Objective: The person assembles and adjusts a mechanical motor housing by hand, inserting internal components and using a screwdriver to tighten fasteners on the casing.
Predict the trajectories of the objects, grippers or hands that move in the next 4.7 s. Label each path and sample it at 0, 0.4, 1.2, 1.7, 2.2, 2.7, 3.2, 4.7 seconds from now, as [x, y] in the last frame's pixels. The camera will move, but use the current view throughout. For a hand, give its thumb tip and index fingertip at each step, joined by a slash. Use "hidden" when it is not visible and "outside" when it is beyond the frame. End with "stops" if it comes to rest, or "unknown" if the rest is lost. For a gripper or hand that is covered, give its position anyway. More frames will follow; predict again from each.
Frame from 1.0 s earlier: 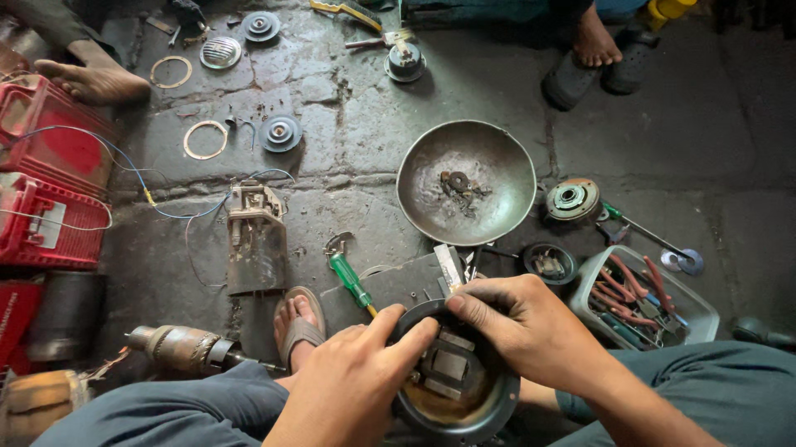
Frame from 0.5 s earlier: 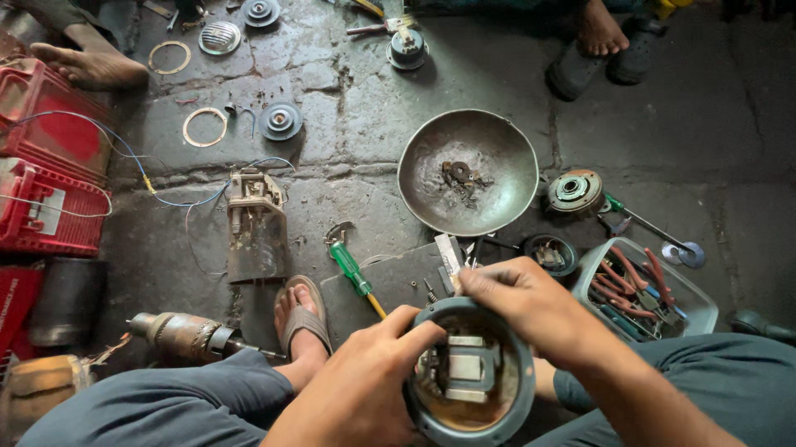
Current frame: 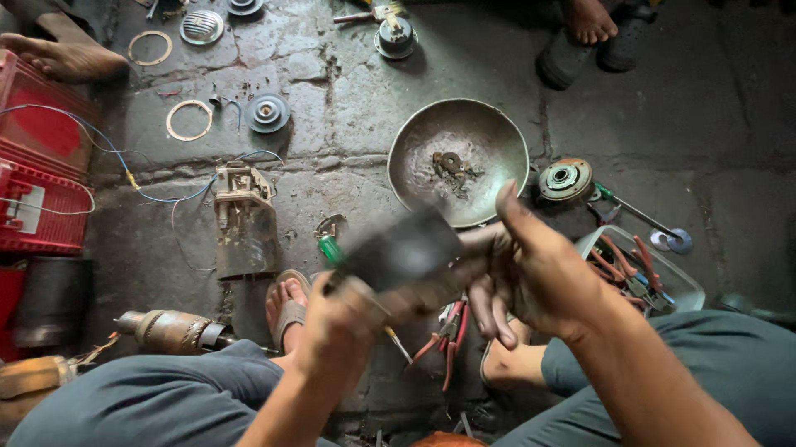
black round metal housing with bracket: [398, 258] [291, 199] [314, 204] [320, 188] [374, 162] [394, 164] [386, 169] [373, 168]
small metal nut: [405, 277] [405, 277] [403, 246] [402, 221] hidden hidden hidden hidden
left hand: [396, 309]/[414, 290] [256, 216]/[310, 200] [277, 218]/[326, 211] [292, 221]/[340, 197] [355, 206]/[375, 181] [396, 207]/[415, 192] [383, 213]/[406, 194] [371, 202]/[404, 201]
right hand: [515, 190]/[434, 258] [450, 260]/[453, 256] [402, 282]/[411, 278] [410, 230]/[410, 219] [451, 193]/[446, 183] [445, 186]/[439, 184] [438, 190]/[426, 190] [447, 182]/[428, 187]

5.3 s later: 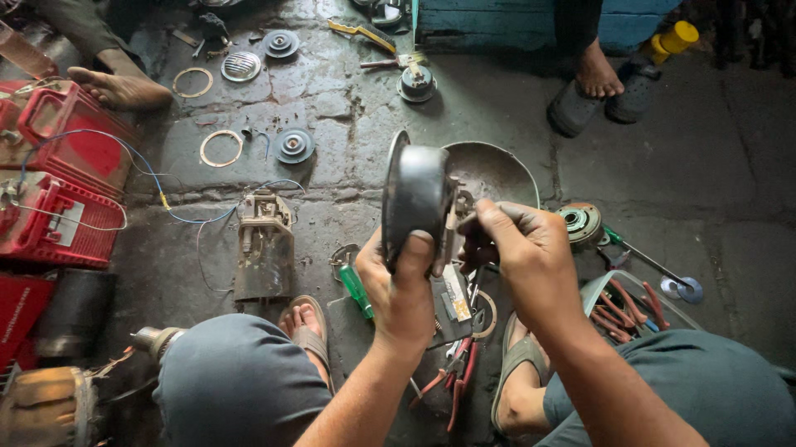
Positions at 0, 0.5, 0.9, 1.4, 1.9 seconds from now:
black round metal housing with bracket: [417, 204] [431, 205] [437, 207] [435, 207] [442, 211]
left hand: [422, 238]/[436, 229] [429, 238]/[440, 229] [442, 249]/[443, 225] [437, 240]/[442, 231] [445, 242]/[441, 219]
right hand: [484, 205]/[460, 229] [479, 209]/[458, 235] [471, 216]/[454, 239] [469, 224]/[459, 249] [474, 215]/[456, 235]

